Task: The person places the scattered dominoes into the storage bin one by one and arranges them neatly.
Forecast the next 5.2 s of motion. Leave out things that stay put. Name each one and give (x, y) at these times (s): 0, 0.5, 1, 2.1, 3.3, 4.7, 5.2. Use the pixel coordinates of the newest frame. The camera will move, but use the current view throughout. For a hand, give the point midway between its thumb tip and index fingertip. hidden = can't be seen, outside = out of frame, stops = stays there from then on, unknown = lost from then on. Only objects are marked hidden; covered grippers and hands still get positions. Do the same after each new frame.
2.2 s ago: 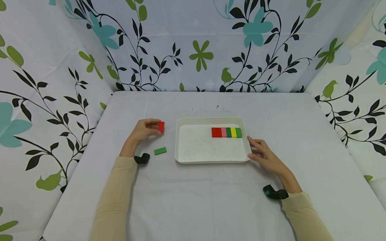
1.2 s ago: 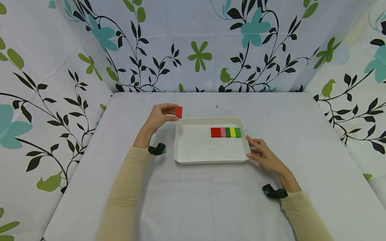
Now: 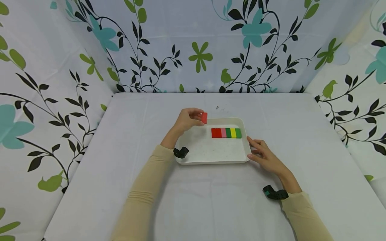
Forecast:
red domino: (204, 118) (207, 125) (209, 130) (209, 132) stops
left hand: (201, 118) (204, 124) (205, 130) (205, 133) (204, 121) (151, 139) (156, 147)

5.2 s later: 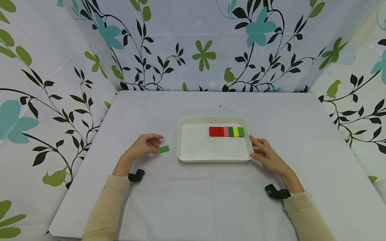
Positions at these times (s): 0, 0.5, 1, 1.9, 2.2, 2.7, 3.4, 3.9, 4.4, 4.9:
green domino: (163, 149) (166, 150) (170, 149) (170, 148) (169, 146) (163, 134) (172, 122) (190, 113) (201, 117) (205, 120)
left hand: (159, 145) (163, 148) (168, 149) (168, 149) (168, 146) (161, 135) (170, 122) (187, 113) (197, 117) (201, 120)

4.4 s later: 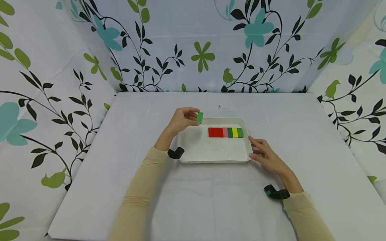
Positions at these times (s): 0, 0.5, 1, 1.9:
green domino: (200, 118) (204, 121) (205, 126) hidden
left hand: (196, 118) (200, 121) (201, 126) unknown

